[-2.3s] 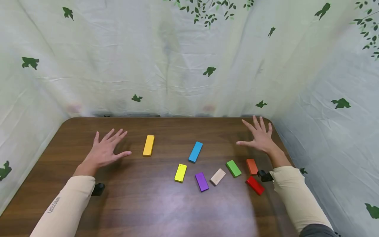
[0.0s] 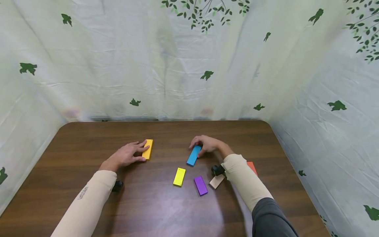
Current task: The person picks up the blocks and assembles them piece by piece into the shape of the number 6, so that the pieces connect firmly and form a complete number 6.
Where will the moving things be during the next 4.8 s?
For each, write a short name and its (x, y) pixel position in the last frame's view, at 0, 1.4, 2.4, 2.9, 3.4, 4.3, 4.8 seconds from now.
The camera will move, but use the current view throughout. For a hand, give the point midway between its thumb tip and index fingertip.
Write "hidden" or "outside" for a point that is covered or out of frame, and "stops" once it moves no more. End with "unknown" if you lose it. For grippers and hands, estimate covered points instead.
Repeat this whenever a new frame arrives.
blue block: (194, 155) (185, 147) (175, 145) (170, 145) (167, 144) (164, 140) (162, 136)
right hand: (188, 152) (181, 145) (172, 142) (166, 142) (160, 144) (158, 138) (157, 135)

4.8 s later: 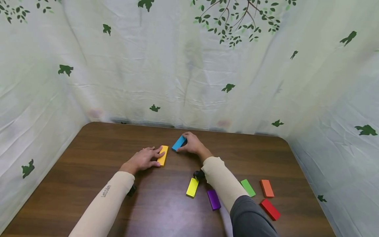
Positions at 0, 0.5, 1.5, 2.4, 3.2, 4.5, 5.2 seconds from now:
blue block: (179, 143) (178, 142) (174, 139) hidden (172, 138) stops

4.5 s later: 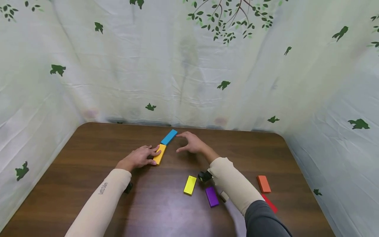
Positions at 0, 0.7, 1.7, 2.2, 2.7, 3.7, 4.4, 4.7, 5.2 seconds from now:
bright yellow block: (190, 185) (190, 185) (190, 185) (190, 185) (187, 182) (178, 175) (169, 171) (166, 170) (164, 169)
right hand: (171, 143) (180, 170) (184, 184) (185, 182) (184, 179) (175, 174) (164, 171) (161, 170) (160, 169)

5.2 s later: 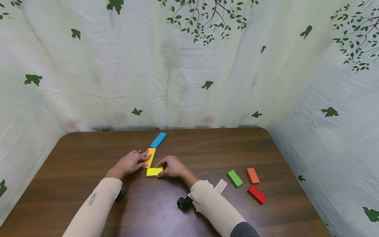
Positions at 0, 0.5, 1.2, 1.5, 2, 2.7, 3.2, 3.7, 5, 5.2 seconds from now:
purple block: (204, 193) (204, 193) (204, 193) (204, 193) (204, 193) (204, 193) (204, 193) (205, 193) (196, 187) (193, 186)
right hand: (150, 173) (150, 172) (149, 172) (150, 172) (155, 168) (185, 173) (196, 189) (198, 192) (192, 186) (189, 185)

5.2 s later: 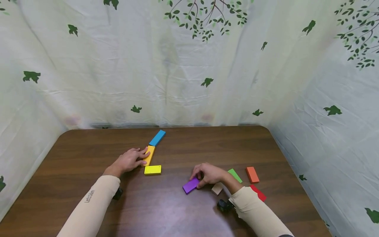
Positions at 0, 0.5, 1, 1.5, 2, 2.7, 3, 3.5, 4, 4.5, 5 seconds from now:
purple block: (191, 185) (184, 178) (177, 173) (173, 169) (170, 168) stops
right hand: (188, 184) (180, 179) (173, 174) (169, 170) (166, 169) (166, 169) (165, 169) (165, 169) (167, 168) (187, 173) (205, 184)

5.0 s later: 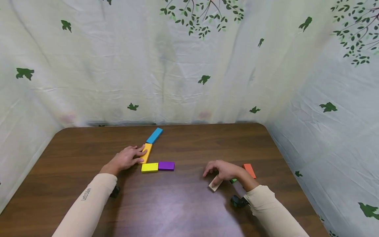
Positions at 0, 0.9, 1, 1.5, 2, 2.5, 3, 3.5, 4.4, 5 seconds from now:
plain beige wooden block: (216, 184) (214, 183) (213, 183) (205, 182) (195, 179) (188, 175) (182, 171) stops
right hand: (202, 181) (207, 185) (206, 185) (196, 184) (186, 180) (177, 175) (173, 170) stops

